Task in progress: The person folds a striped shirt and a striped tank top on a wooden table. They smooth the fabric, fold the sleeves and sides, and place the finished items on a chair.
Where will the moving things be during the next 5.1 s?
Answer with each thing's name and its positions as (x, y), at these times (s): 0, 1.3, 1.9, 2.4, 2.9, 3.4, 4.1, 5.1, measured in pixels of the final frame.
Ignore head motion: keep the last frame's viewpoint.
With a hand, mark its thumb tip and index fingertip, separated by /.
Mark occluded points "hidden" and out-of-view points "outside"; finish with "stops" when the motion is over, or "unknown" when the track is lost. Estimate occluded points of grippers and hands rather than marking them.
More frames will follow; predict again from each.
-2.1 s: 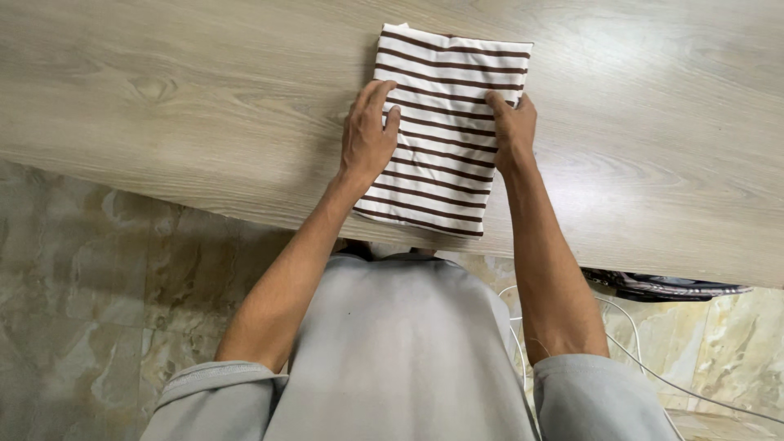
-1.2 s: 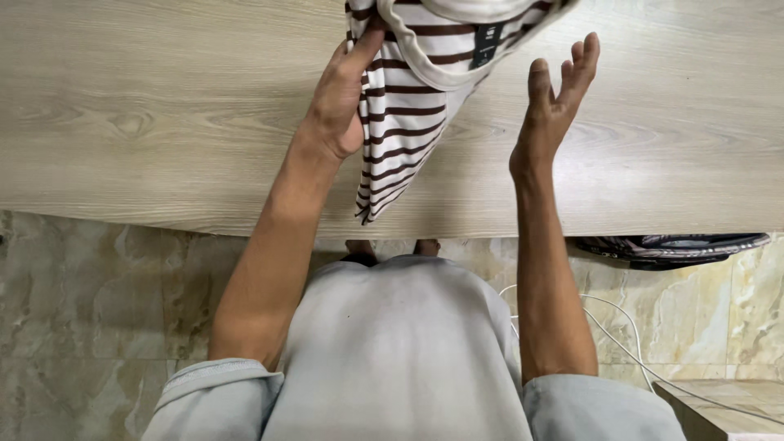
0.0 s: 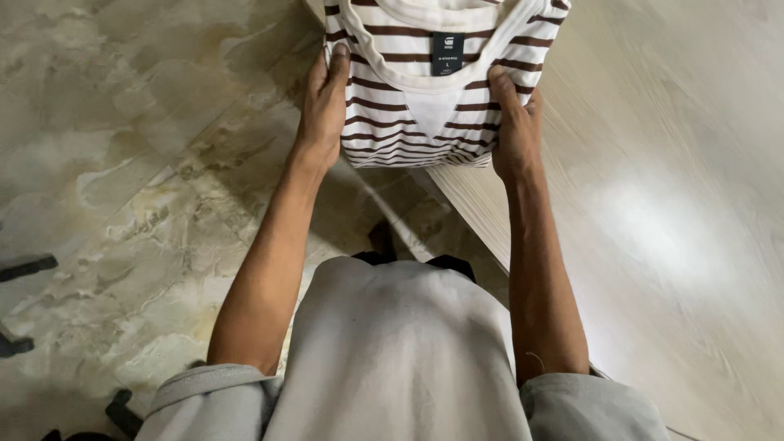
white shirt with brown stripes: (431, 83) outside outside outside outside stops
left hand: (340, 53)/(348, 34) outside outside outside outside outside outside outside
right hand: (497, 72)/(487, 64) outside outside outside outside outside outside outside

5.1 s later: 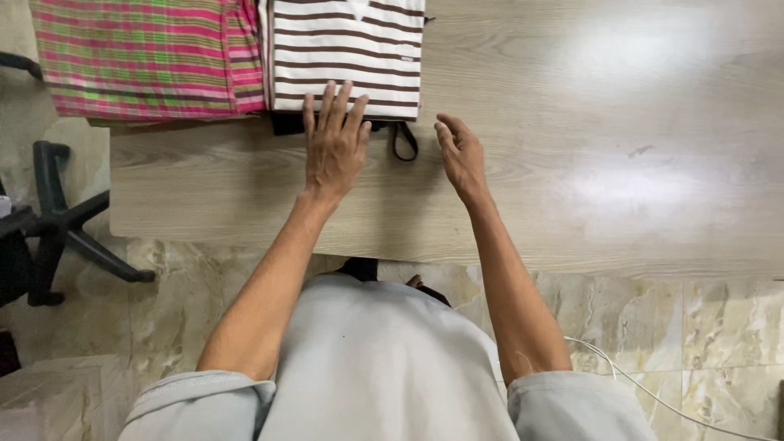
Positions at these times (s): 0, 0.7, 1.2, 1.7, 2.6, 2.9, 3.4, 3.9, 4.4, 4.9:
left hand: (370, 125)/(365, 96) (663, 289)/(667, 284) outside outside outside outside outside outside outside outside
right hand: (441, 125)/(440, 115) (682, 293)/(665, 287) outside outside outside outside outside outside outside outside

